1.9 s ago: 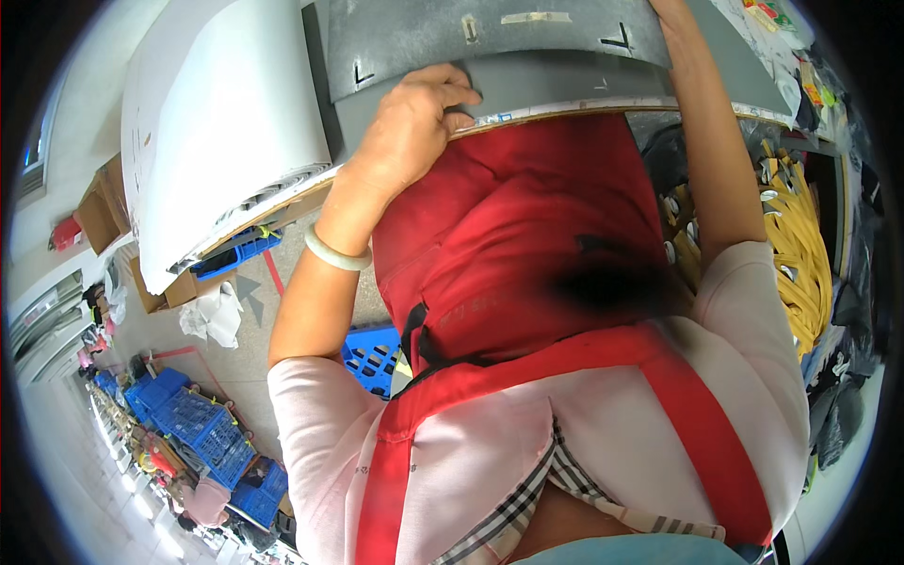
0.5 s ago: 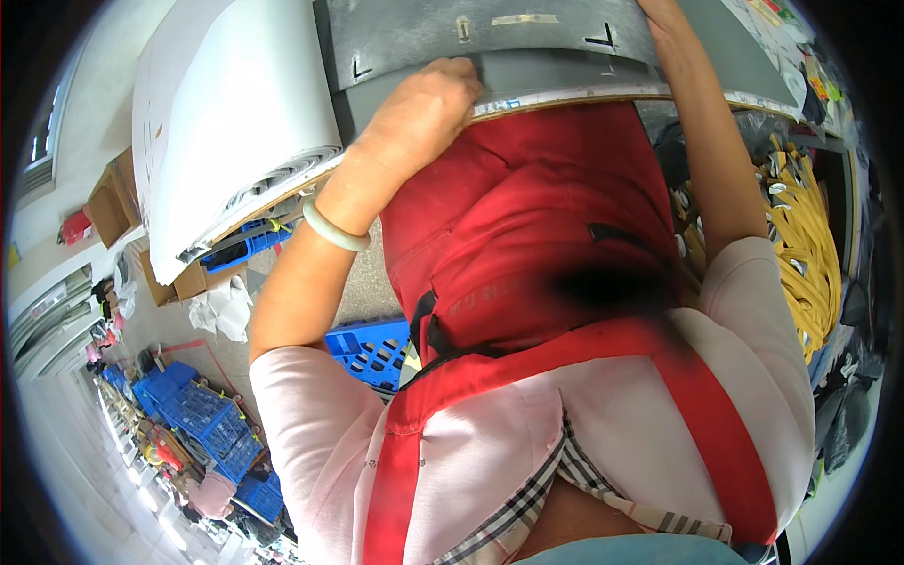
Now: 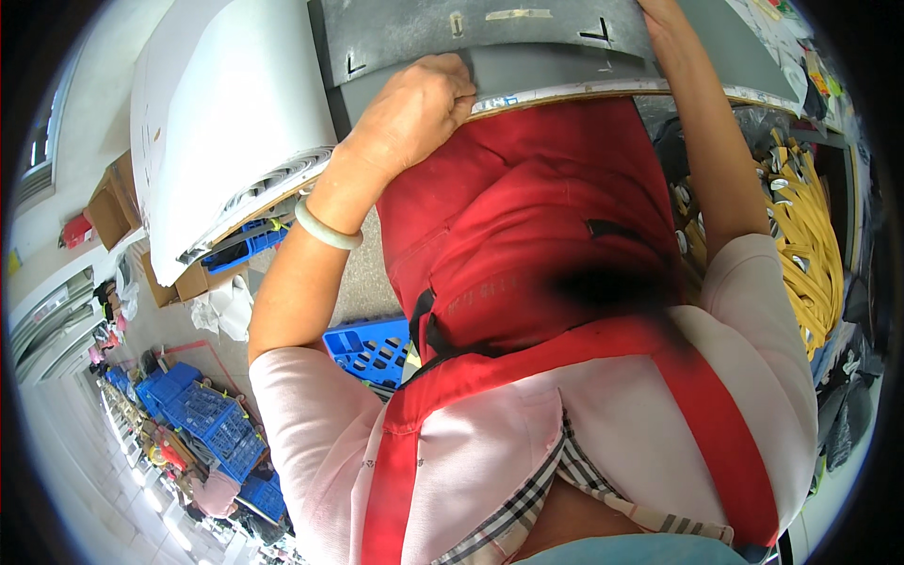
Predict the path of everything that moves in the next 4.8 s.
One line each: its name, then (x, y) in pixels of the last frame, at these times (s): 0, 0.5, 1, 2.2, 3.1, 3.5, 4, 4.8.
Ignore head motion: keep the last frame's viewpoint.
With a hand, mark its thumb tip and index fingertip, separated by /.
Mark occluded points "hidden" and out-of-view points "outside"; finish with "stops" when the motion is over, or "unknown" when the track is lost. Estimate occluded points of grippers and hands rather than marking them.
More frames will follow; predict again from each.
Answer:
gray slotted marking template: (477, 14) outside outside outside (485, 30) (477, 38) stops
gray fabric sheet with white backing: (523, 69) (537, 65) (505, 72) (245, 131) (242, 110) stops
left hand: (466, 102)/(470, 87) (460, 105)/(486, 83) (690, 49)/(697, 39) (175, 268)/(166, 278) (418, 125)/(405, 105) (414, 128)/(398, 115) (415, 126)/(396, 116) (404, 128)/(387, 119)

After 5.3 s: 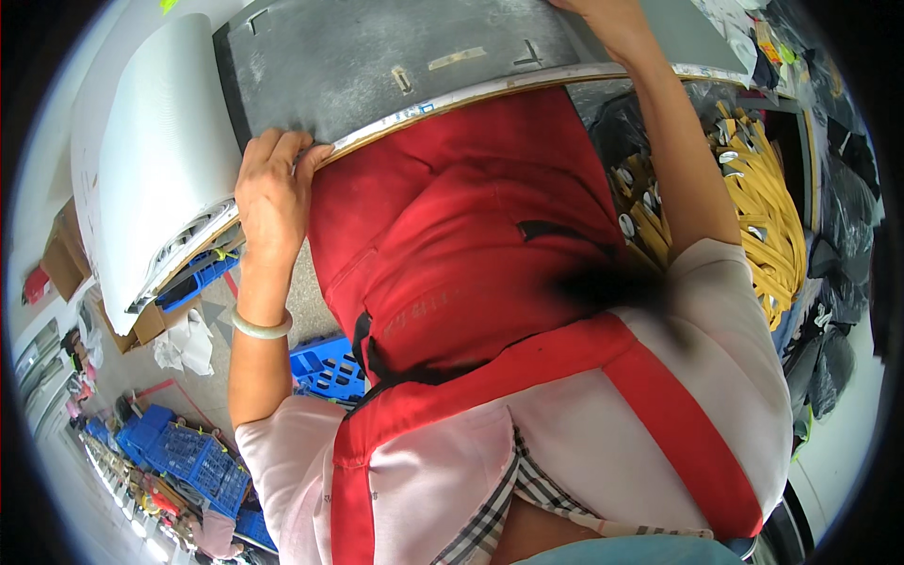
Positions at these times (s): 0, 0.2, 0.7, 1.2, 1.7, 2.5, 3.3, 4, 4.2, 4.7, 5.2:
gray slotted marking template: (395, 49) (390, 48) (379, 37) stops
round white tailor's chalk: hidden hidden outside (544, 45) (547, 45) outside outside (271, 10) (269, 13) (310, 99) (312, 126)
left hand: (324, 149)/(306, 143) (328, 148)/(307, 143) (448, 47)/(442, 44) (433, 23)/(434, 3) (438, 23)/(437, 1) (439, 31)/(446, 3) (440, 30)/(442, 5) (456, 26)/outside (464, 30)/(448, 2) (469, 31)/outside (469, 22)/outside
right hand: outside outside outside (543, 40)/(546, 34) (542, 50)/(548, 41) outside outside (268, 7)/outside (261, 6)/(272, 1) (294, 94)/(309, 88) (311, 110)/(324, 88)

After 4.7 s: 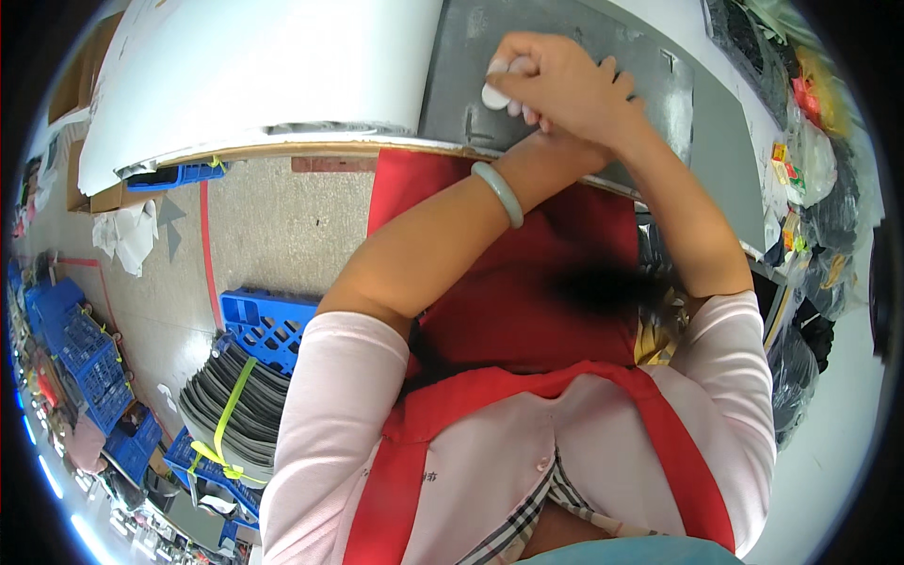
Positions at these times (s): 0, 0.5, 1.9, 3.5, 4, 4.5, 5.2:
gray slotted marking template: (572, 82) (572, 82) (560, 81) (608, 56) (653, 83) (574, 62) (566, 89)
round white tailor's chalk: (497, 93) (476, 115) (707, 95) (749, 130) (748, 179) (720, 93) (691, 122)
gray fabric sheet with white backing: (720, 155) (720, 155) (720, 155) (491, 122) outside (248, 37) (321, 14)
left hand: (626, 130)/(641, 102) (627, 121)/(637, 97) (627, 119)/(647, 99) (683, 133)/(682, 126) unknown
right hand: (492, 78)/(498, 82) (493, 103)/(510, 92) (714, 103)/(707, 98) (748, 130)/(737, 119) (749, 181)/(725, 154) (720, 98)/(700, 81) (693, 125)/(689, 133)

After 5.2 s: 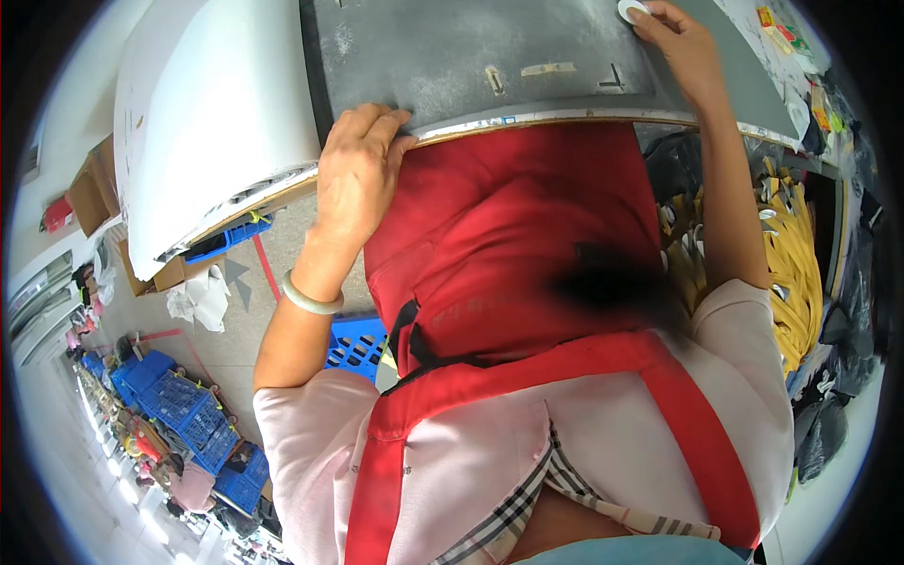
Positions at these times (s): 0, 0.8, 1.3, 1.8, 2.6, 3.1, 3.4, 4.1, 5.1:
round white tailor's chalk: (631, 11) (648, 35) (634, 37) (615, 73) (629, 90) outside outside outside outside
left hand: (408, 142)/(402, 117) (406, 140)/(399, 127) (401, 139)/(396, 125) (505, 39)/(502, 27) (500, 20)/(493, 17) (508, 36)/(507, 9) (507, 34)/(504, 8) (517, 35)/(514, 6) (526, 32)/(511, 8)
right hand: (634, 12)/(637, 24) (649, 38)/(647, 43) (642, 34)/(643, 43) (618, 77)/(621, 74) (623, 90)/(627, 74) outside outside outside outside

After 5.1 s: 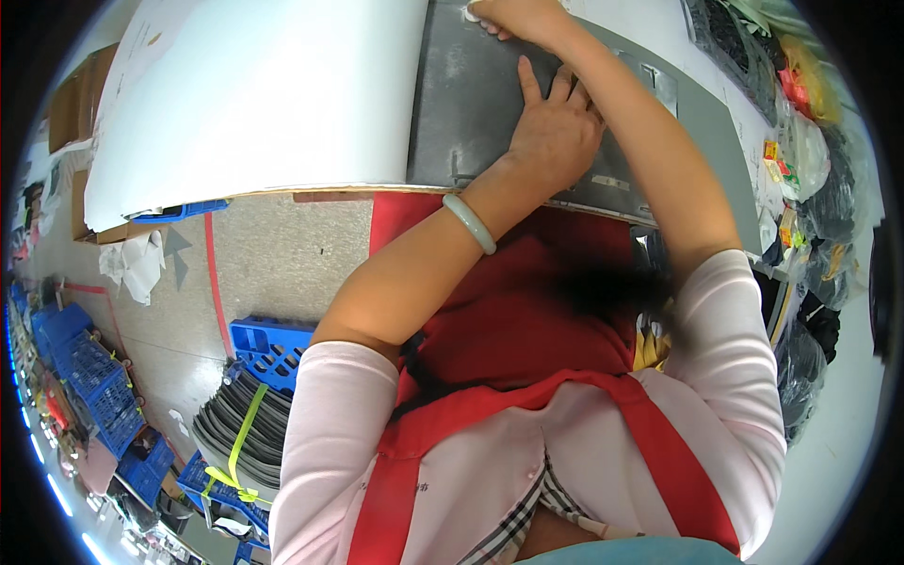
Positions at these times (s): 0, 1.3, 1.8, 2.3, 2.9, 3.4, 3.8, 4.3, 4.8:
gray slotted marking template: (544, 102) (544, 102) (544, 102) (544, 102) (576, 95) (602, 106) (587, 105) (576, 105) (563, 99)
round white tailor's chalk: (470, 13) (463, 157) (667, 114) (677, 112) hidden hidden hidden hidden hidden
gray fabric sheet with white backing: (713, 148) (713, 148) (713, 148) (713, 148) (713, 148) (565, 152) (557, 152) stops
left hand: (597, 125)/(592, 96) (609, 126)/(603, 98) (578, 118)/(584, 91) (579, 113)/(585, 88) (608, 236)/(624, 222) (541, 187)/(549, 168) (529, 176)/(543, 163) (529, 176)/(540, 166) (523, 177)/(532, 167)
right hand: (473, 2)/(483, 2) (472, 165)/(475, 144) (662, 114)/(665, 117) (677, 112)/(673, 113) (710, 98)/(691, 91) (751, 126)/(720, 96) (727, 113)/(703, 95) (718, 110)/(695, 95) (709, 104)/(688, 88)

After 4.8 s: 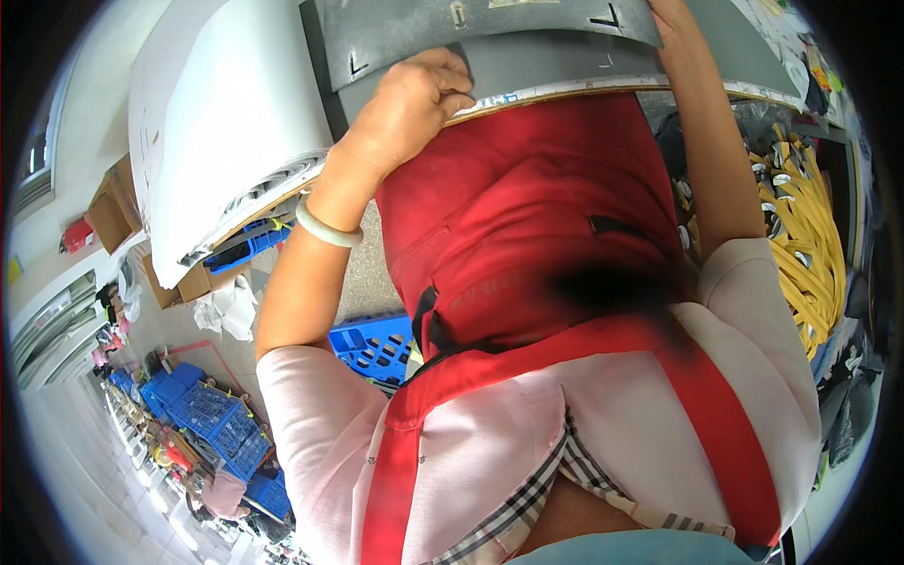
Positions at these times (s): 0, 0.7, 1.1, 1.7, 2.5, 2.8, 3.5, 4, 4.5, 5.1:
gray slotted marking template: (480, 11) (478, 16) (477, 16) (471, 21) (469, 23) (470, 23) outside outside outside outside
round white tailor's chalk: hidden hidden hidden hidden hidden hidden hidden outside (732, 5) hidden
gray fabric sheet with white backing: (530, 62) (525, 63) (527, 64) (526, 64) (528, 63) (526, 63) (475, 64) (441, 90) outside (252, 116)
left hand: (461, 95)/(469, 83) (470, 100)/(471, 87) (466, 96)/(471, 81) (467, 98)/(470, 84) (464, 93)/(467, 84) (465, 94)/(470, 81) (603, 66)/(639, 53) (683, 17)/(690, 2) outside (181, 225)/(172, 241)
right hand: outside outside outside outside outside outside outside outside (728, 5)/outside outside

